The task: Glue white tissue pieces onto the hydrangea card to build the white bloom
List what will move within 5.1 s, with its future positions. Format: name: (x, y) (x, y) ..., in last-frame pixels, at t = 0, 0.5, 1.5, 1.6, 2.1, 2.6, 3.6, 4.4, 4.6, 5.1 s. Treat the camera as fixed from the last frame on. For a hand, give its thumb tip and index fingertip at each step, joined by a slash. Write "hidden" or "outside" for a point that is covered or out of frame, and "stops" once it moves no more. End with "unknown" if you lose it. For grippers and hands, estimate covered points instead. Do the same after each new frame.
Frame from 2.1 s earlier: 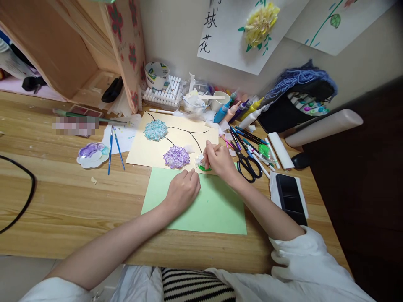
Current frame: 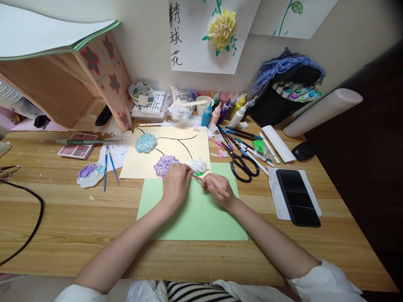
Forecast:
wooden craft stick: (213, 186) (211, 183) (205, 182) (205, 181) (204, 174) (200, 155) (232, 173) (222, 179) (215, 181) (213, 177)
white tissue piece: (193, 175) (195, 176) (190, 178) (190, 177) (188, 173) (187, 168) hidden hidden hidden hidden
left hand: (191, 171)/(190, 174) (190, 184)/(191, 184) (190, 187)/(193, 185) (190, 187)/(193, 185) (189, 186)/(193, 184) (190, 187)/(193, 185) (175, 123)/(176, 126) (188, 174)/(188, 176) (186, 184)/(187, 185) (189, 178)/(189, 180)
right hand: (207, 180)/(203, 190) (204, 176)/(202, 187) (200, 175)/(200, 189) (198, 174)/(198, 187) (198, 166)/(197, 180) (189, 147)/(194, 166) (234, 161)/(225, 174) (220, 169)/(215, 184) (207, 174)/(204, 185) (206, 169)/(203, 179)

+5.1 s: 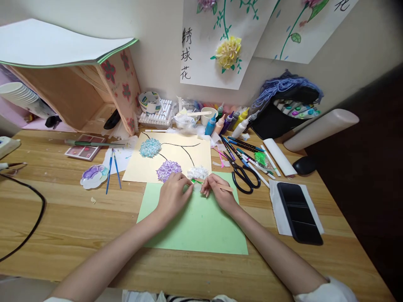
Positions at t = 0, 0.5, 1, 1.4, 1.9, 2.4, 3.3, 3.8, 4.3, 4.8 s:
wooden craft stick: (215, 186) (215, 192) (213, 192) (212, 189) (204, 164) (211, 187) (206, 174) (225, 178) (234, 182) (234, 181)
white tissue piece: (196, 185) (194, 183) (194, 182) (194, 183) (191, 177) hidden hidden hidden hidden hidden
left hand: (191, 185)/(191, 188) (190, 178)/(189, 182) (191, 179)/(189, 181) (191, 190)/(191, 191) (191, 191)/(188, 196) (191, 191)/(188, 196) (191, 191)/(189, 196) (190, 191)/(188, 198) (179, 131)/(178, 131) (182, 127)/(178, 130)
right hand: (209, 177)/(205, 187) (209, 185)/(205, 197) (205, 186)/(204, 197) (205, 181)/(204, 193) (194, 156)/(194, 170) (204, 179)/(203, 193) (197, 166)/(197, 180) (215, 167)/(211, 183) (235, 171)/(225, 183) (234, 170)/(225, 182)

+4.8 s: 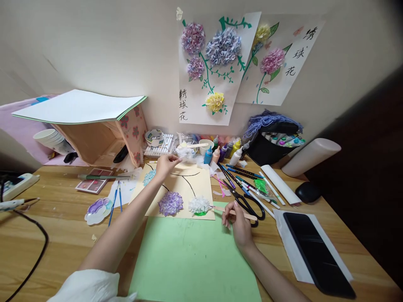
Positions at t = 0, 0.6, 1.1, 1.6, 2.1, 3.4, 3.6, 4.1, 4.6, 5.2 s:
wooden craft stick: (236, 213) (221, 223) (215, 218) (216, 225) (214, 220) (203, 202) (216, 208) (225, 198) (221, 171) (218, 172)
white tissue piece: (182, 158) (195, 215) (197, 221) (195, 217) (195, 215) (192, 212) hidden hidden hidden hidden
left hand: (183, 159)/(179, 161) (196, 217)/(192, 220) (196, 217)/(194, 224) (193, 213)/(193, 219) (191, 219)/(190, 221) stops
right hand: (235, 201)/(227, 215) (216, 213)/(212, 227) (210, 207)/(206, 218) (210, 218)/(206, 230) (208, 212)/(205, 225) (193, 194)/(196, 212) (206, 199)/(206, 217) (220, 195)/(219, 194) (220, 166)/(218, 167) (213, 167)/(216, 168)

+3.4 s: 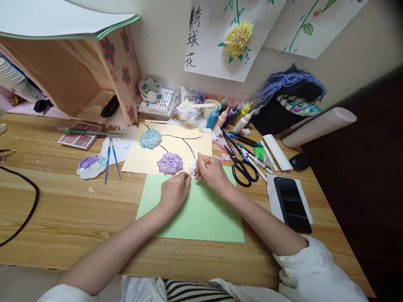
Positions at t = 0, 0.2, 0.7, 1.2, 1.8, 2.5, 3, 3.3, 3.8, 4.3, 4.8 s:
wooden craft stick: (205, 162) (219, 167) (225, 161) (223, 135) (220, 136) (218, 186) (220, 191) (216, 188) (215, 184) (212, 179) (205, 160)
white tissue piece: hidden hidden hidden hidden (216, 130) (200, 180) (198, 180) (196, 176) (194, 174) (193, 173) (193, 169)
left hand: (188, 178)/(187, 178) (188, 178)/(187, 179) (188, 176)/(188, 179) (187, 176)/(187, 179) (187, 177)/(188, 179) (198, 180)/(197, 183) (194, 173)/(192, 176) (192, 172)/(190, 175) (189, 172)/(186, 176) (186, 177)/(185, 181) (185, 178)/(185, 182)
right hand: (196, 153)/(196, 171) (210, 158)/(207, 175) (220, 158)/(219, 157) (224, 129)/(221, 130) (216, 130)/(218, 132) (206, 181)/(209, 181) (214, 183)/(210, 194) (211, 182)/(207, 191) (209, 177)/(205, 188) (207, 171)/(204, 183) (196, 152)/(199, 173)

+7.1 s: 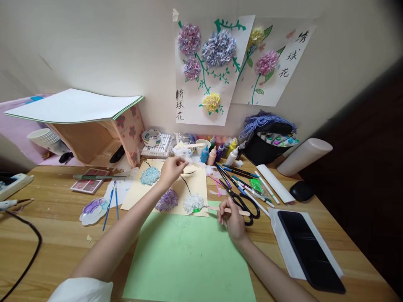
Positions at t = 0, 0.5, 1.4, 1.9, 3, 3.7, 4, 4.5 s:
wooden craft stick: (230, 211) (228, 222) (213, 223) (203, 199) (208, 212) (209, 200) (226, 197) (210, 178)
white tissue piece: (190, 163) (198, 221) (194, 216) (192, 208) hidden hidden hidden hidden
left hand: (187, 162)/(186, 164) (195, 224)/(193, 228) (192, 219)/(187, 223) (187, 217)/(185, 216) (184, 226)/(186, 213) stops
right hand: (230, 197)/(222, 213) (227, 210)/(220, 230) (204, 216)/(205, 229) (192, 193)/(197, 209) (199, 204)/(203, 219) (196, 192)/(202, 211) (216, 191)/(217, 191) (209, 175)/(206, 177)

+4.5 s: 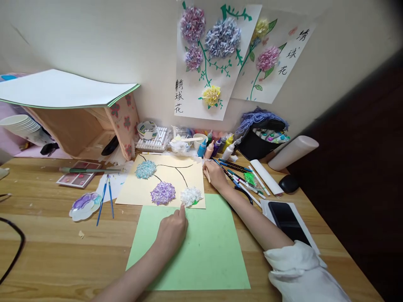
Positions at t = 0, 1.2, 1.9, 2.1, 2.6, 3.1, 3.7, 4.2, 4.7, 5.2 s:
wooden craft stick: (207, 172) (237, 184) (237, 194) (240, 194) (245, 198) (241, 214) (216, 216) (212, 213) (208, 208) (210, 206)
white tissue piece: hidden hidden (223, 189) (225, 188) (223, 190) (203, 222) (195, 208) (193, 208) (191, 206) hidden
left hand: (180, 218)/(183, 206) (183, 211)/(185, 207) (190, 213)/(193, 210) (193, 212)/(196, 210) (223, 192)/(221, 194) (198, 220)/(198, 225) (191, 210)/(191, 212) (188, 207)/(186, 208) (185, 212)/(183, 218) (184, 213)/(182, 219)
right hand: (206, 169)/(203, 171) (228, 185)/(233, 182) (230, 191)/(230, 191) (233, 191)/(233, 192) (229, 191)/(235, 191) (233, 202)/(223, 205) (213, 211)/(207, 220) (206, 209)/(201, 216) (203, 202)/(200, 211) (204, 196)/(202, 209)

